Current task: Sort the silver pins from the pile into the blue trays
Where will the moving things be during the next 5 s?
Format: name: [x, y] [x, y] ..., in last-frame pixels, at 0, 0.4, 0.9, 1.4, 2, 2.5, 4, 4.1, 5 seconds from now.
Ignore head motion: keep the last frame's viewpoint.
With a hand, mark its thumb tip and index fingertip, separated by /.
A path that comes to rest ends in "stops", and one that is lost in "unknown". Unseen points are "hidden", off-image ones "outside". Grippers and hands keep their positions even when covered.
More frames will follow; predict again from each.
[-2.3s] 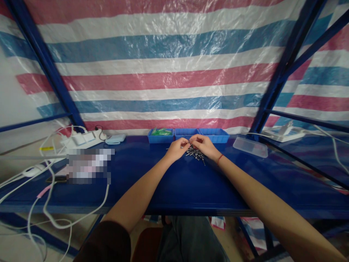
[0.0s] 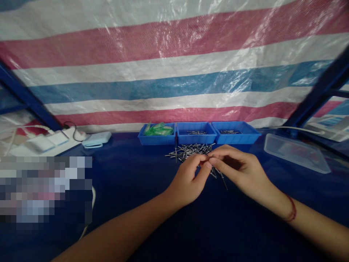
silver pin: [208, 159] [205, 158] [238, 130] hidden hidden hidden hidden hidden hidden
left hand: [210, 164]/[212, 165] [207, 161]/[206, 160] [205, 168]/[204, 161] [198, 160]/[198, 163] [205, 161]/[207, 160] [205, 160]/[209, 164] [194, 159]/[195, 155] [194, 159]/[194, 157] [208, 162]/[208, 160]
right hand: [211, 162]/[208, 160] [213, 161]/[208, 161] [238, 128]/[240, 134] [215, 154]/[211, 155] [210, 159]/[206, 158] [211, 160]/[207, 158] [212, 156]/[208, 157] [211, 158]/[206, 159] [211, 157]/[206, 162]

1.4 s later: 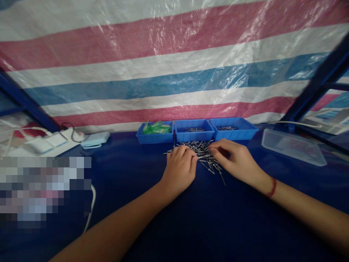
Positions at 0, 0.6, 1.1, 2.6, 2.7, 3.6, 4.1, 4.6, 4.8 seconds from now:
left hand: [196, 157]/[196, 160] [202, 158]/[204, 157] [202, 157]/[206, 160] [192, 156]/[194, 152] [192, 156]/[192, 154] [205, 159]/[205, 156] stops
right hand: [212, 150]/[208, 151] [207, 156]/[203, 155] [208, 156]/[204, 155] [210, 152]/[205, 153] [209, 154]/[204, 156] [208, 154]/[204, 158] [207, 155]/[205, 156] [208, 154]/[205, 153] [208, 155]/[204, 153]

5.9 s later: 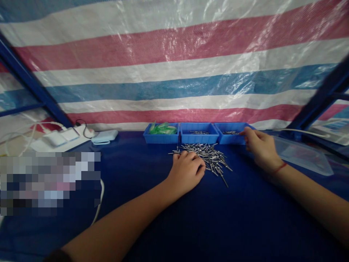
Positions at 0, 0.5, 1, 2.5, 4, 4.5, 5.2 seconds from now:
silver pin: hidden [203, 155] [206, 155] [219, 148] hidden hidden hidden
left hand: [204, 167]/[203, 169] [201, 153]/[203, 155] [204, 155]/[205, 152] [204, 154]/[206, 151] [201, 155]/[202, 158] [209, 161]/[210, 162] [204, 157]/[204, 154]
right hand: [244, 128]/[240, 135] [209, 160]/[207, 155] [208, 161]/[205, 159] [224, 149]/[222, 153] [212, 157]/[208, 154] [211, 159]/[208, 158] [211, 160]/[208, 161]

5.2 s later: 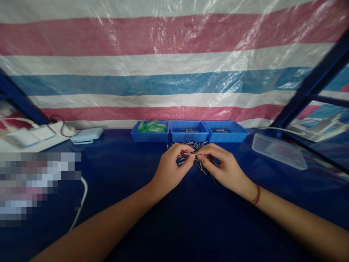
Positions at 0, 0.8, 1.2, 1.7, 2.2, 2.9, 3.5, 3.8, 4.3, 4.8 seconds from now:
silver pin: hidden hidden hidden hidden [189, 153] [188, 154] [192, 158] [192, 158] [224, 131] hidden
left hand: [192, 157]/[193, 153] [178, 151]/[181, 149] [185, 164]/[180, 164] [188, 163]/[182, 163] [185, 153]/[186, 158] [188, 159]/[190, 159] [188, 162]/[189, 160] [190, 159]/[190, 160] [183, 154]/[183, 146] [182, 160]/[179, 158]
right hand: [200, 159]/[196, 160] [222, 134]/[219, 142] [206, 149]/[204, 154] [201, 154]/[201, 160] [196, 157]/[193, 155] [192, 160]/[188, 157] [196, 163]/[193, 162] [197, 162]/[194, 161] [226, 131]/[222, 135] [216, 141]/[214, 149]

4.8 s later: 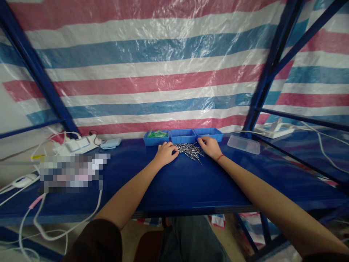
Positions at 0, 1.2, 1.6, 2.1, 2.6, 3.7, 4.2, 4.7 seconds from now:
left hand: [178, 152]/[177, 153] [184, 149]/[183, 150] [184, 147]/[184, 144] [184, 146]/[184, 146] [183, 146]/[184, 146] [182, 153]/[181, 154] [179, 146]/[181, 147] [185, 150]/[186, 149]
right hand: [199, 139]/[199, 145] [187, 150]/[185, 150] [187, 148]/[184, 148] [186, 149]/[183, 149] [188, 146]/[186, 147] [207, 135]/[208, 131] [188, 148]/[187, 148] [188, 146]/[187, 146]

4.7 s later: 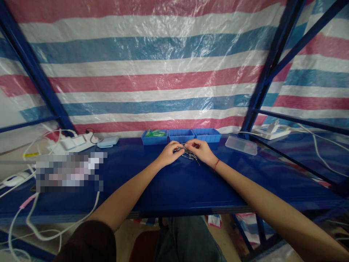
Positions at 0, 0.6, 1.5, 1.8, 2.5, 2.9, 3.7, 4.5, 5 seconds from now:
silver pin: [184, 147] [184, 146] [208, 134] hidden hidden hidden hidden hidden hidden
silver pin: hidden hidden hidden hidden [184, 147] [184, 146] [206, 134] hidden hidden
right hand: [186, 146]/[186, 146] [186, 146]/[185, 146] [210, 133]/[209, 139] [196, 143]/[196, 147] [185, 148]/[184, 148] [186, 147]/[185, 147] [209, 133]/[209, 138] [185, 149]/[185, 152] [184, 149]/[185, 152]

